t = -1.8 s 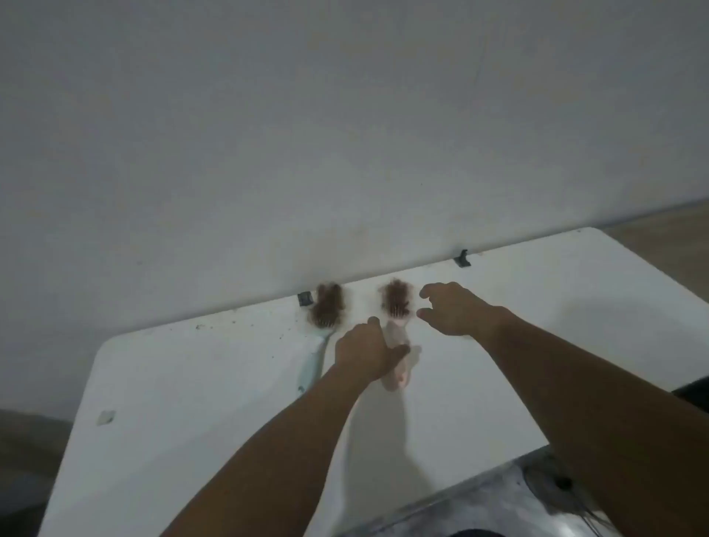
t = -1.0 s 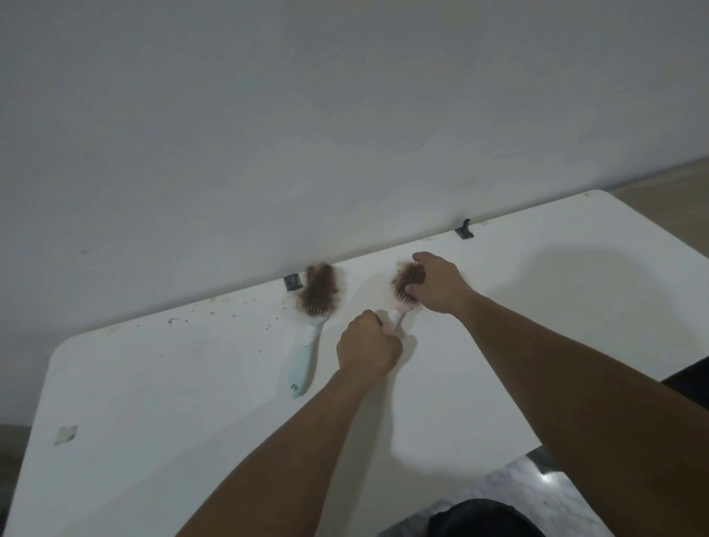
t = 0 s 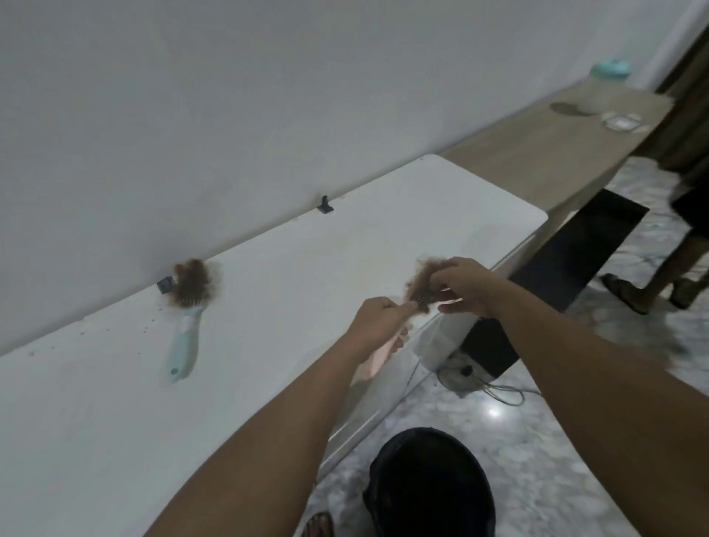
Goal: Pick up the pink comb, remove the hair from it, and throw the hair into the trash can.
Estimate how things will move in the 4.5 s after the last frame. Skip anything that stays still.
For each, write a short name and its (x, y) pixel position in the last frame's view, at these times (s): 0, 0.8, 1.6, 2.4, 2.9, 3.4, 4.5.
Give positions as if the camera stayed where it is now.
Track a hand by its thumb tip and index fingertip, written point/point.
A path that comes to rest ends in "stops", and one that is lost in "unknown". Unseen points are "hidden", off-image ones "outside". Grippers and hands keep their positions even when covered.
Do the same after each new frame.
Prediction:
pink comb: (401, 319) (459, 379) (418, 464) (412, 506) (409, 497) stops
small clump of brown hair: (427, 283) (484, 366) (440, 460) (440, 512) (433, 497) stops
left hand: (419, 301)/(405, 319) (473, 374)/(461, 386) (432, 468)/(419, 474) (431, 520)/(411, 516) (421, 500)/(406, 504) (415, 497)/(398, 502) (417, 497)/(409, 504)
right hand: (433, 287)/(427, 281) (494, 373)/(496, 357) (450, 468)/(454, 461) (451, 506)/(451, 496) (440, 505)/(440, 485) (453, 491)/(453, 483) (445, 495)/(441, 485)

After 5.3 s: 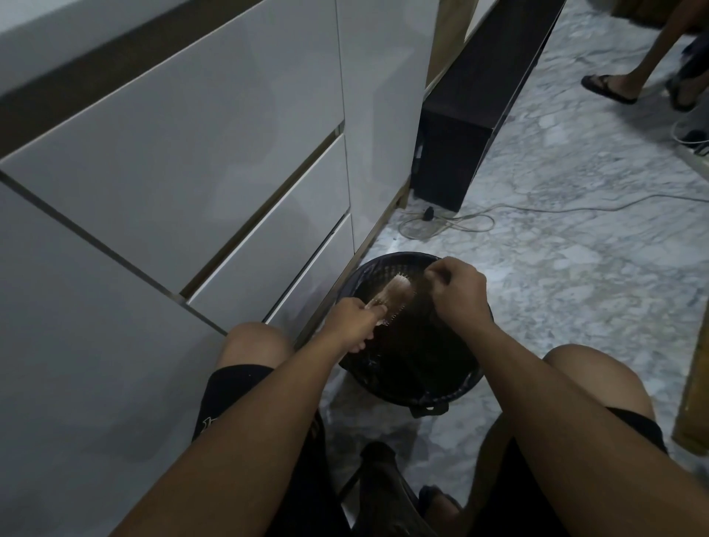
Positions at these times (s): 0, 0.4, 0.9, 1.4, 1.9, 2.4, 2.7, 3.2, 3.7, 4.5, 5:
small clump of brown hair: (404, 290) (406, 296) (405, 286) (405, 291) (404, 297) (400, 292) (405, 287) (408, 293) (411, 288) (424, 280) (420, 282)
left hand: (383, 306)/(376, 319) (394, 291)/(386, 320) (378, 291)/(369, 317) (380, 295)/(371, 317) (382, 317)/(387, 319) (378, 309)/(386, 314) (378, 310)/(385, 314) (388, 313)/(396, 314) (384, 311)/(392, 311) (388, 308)/(394, 309) (390, 311)/(396, 306)
right hand: (433, 272)/(427, 271) (403, 297)/(402, 287) (432, 274)/(427, 270) (422, 284)/(409, 277) (402, 300)/(394, 291) (391, 312)/(390, 285) (417, 282)/(412, 279) (405, 294)/(397, 286) (403, 293)/(404, 276) (423, 275)/(426, 263) (423, 286)/(412, 274)

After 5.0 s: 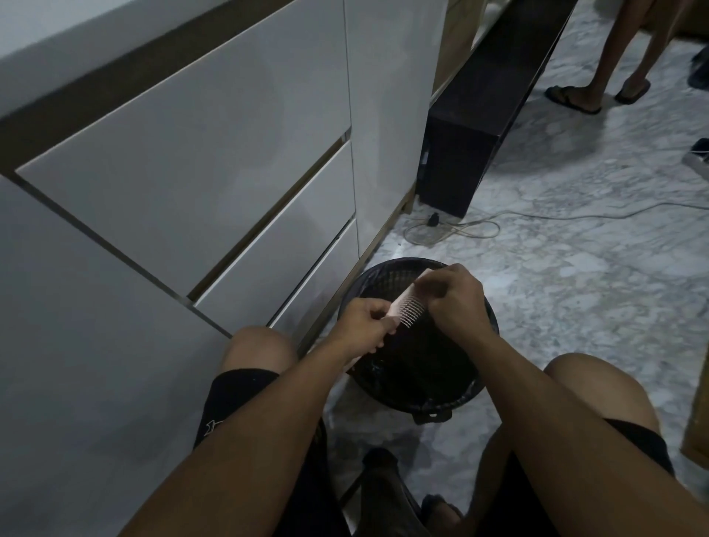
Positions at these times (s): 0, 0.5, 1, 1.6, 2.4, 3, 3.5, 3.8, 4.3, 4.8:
pink comb: (391, 316) (390, 318) (388, 318) (384, 308) (366, 299) (383, 307) (399, 308) stops
small clump of brown hair: (424, 288) (417, 294) (413, 296) (440, 296) (438, 302) (440, 303) (430, 329) hidden hidden hidden
left hand: (394, 316)/(400, 311) (392, 332)/(398, 318) (396, 327)/(397, 317) (389, 319)/(388, 306) (374, 305)/(373, 295) (389, 316)/(391, 304) (406, 318)/(406, 305) (409, 315)/(412, 303) (406, 313)/(405, 299) (404, 313)/(403, 298)
right hand: (427, 292)/(416, 280) (416, 302)/(405, 288) (402, 300)/(400, 289) (450, 288)/(444, 284) (442, 316)/(443, 304) (449, 303)/(446, 290) (438, 323)/(446, 330) (434, 305)/(455, 308) (455, 275)/(454, 282) (438, 307)/(444, 285)

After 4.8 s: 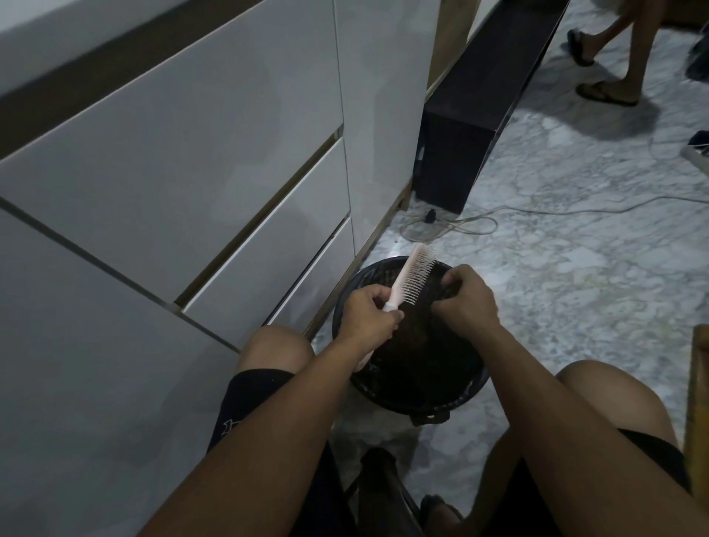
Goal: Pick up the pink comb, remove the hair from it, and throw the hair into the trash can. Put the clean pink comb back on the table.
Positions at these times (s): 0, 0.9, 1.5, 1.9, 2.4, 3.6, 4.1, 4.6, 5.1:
pink comb: (393, 304) (381, 305) (391, 312) (391, 313) (376, 291) outside outside outside outside
left hand: (400, 314)/(399, 299) (387, 313)/(383, 298) (398, 322)/(393, 305) (399, 326)/(397, 306) (382, 302)/(377, 283) outside outside outside outside
right hand: (435, 308)/(440, 285) (437, 319)/(452, 322) (430, 291)/(433, 294) (424, 271)/(446, 263) (438, 251)/(434, 250) outside outside outside outside

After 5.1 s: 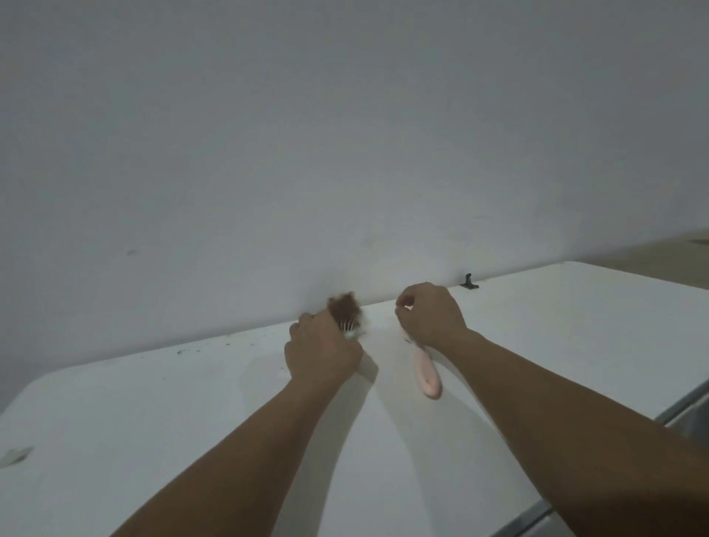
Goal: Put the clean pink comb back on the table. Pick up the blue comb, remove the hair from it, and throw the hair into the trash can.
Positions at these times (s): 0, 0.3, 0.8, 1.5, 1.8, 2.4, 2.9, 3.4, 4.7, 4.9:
light blue comb: (342, 339) (331, 344) (355, 312) (643, 381) outside outside outside outside outside outside
large clump of brown hair: (345, 310) (340, 315) (367, 272) (671, 299) outside outside outside outside outside outside
left hand: (349, 340)/(335, 330) (339, 339)/(319, 352) (361, 335)/(354, 330) (646, 412)/(640, 377) outside outside outside outside outside outside
right hand: (404, 308)/(397, 306) (365, 307)/(365, 301) (397, 267)/(400, 267) (699, 315)/outside outside outside outside outside outside outside

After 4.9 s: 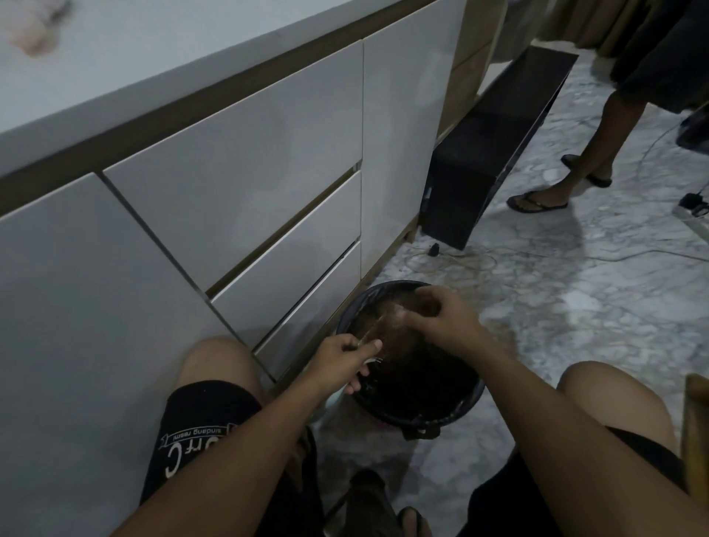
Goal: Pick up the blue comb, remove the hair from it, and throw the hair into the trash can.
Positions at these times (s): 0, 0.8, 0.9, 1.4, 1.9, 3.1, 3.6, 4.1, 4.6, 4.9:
light blue comb: (366, 353) (365, 355) (366, 355) (367, 354) (366, 346) (369, 317) (366, 329) (371, 326) stops
large clump of brown hair: (401, 324) (396, 333) (399, 333) (400, 330) (405, 324) (410, 307) (402, 317) (407, 312) (405, 317) (401, 314)
left hand: (379, 340)/(368, 357) (382, 349)/(367, 361) (383, 350)/(366, 362) (384, 348)/(370, 361) (378, 342)/(364, 357) (385, 319)/(370, 328) (384, 329)/(367, 334) (386, 326)/(371, 331) (396, 330)/(382, 336) (388, 327)/(371, 333)
right hand: (398, 315)/(413, 292) (398, 334)/(391, 305) (410, 322)/(399, 313) (402, 322)/(413, 305) (452, 306)/(441, 292) (426, 340)/(433, 310) (415, 328)/(427, 295) (450, 297)/(440, 290) (411, 326)/(409, 295) (454, 302)/(446, 298)

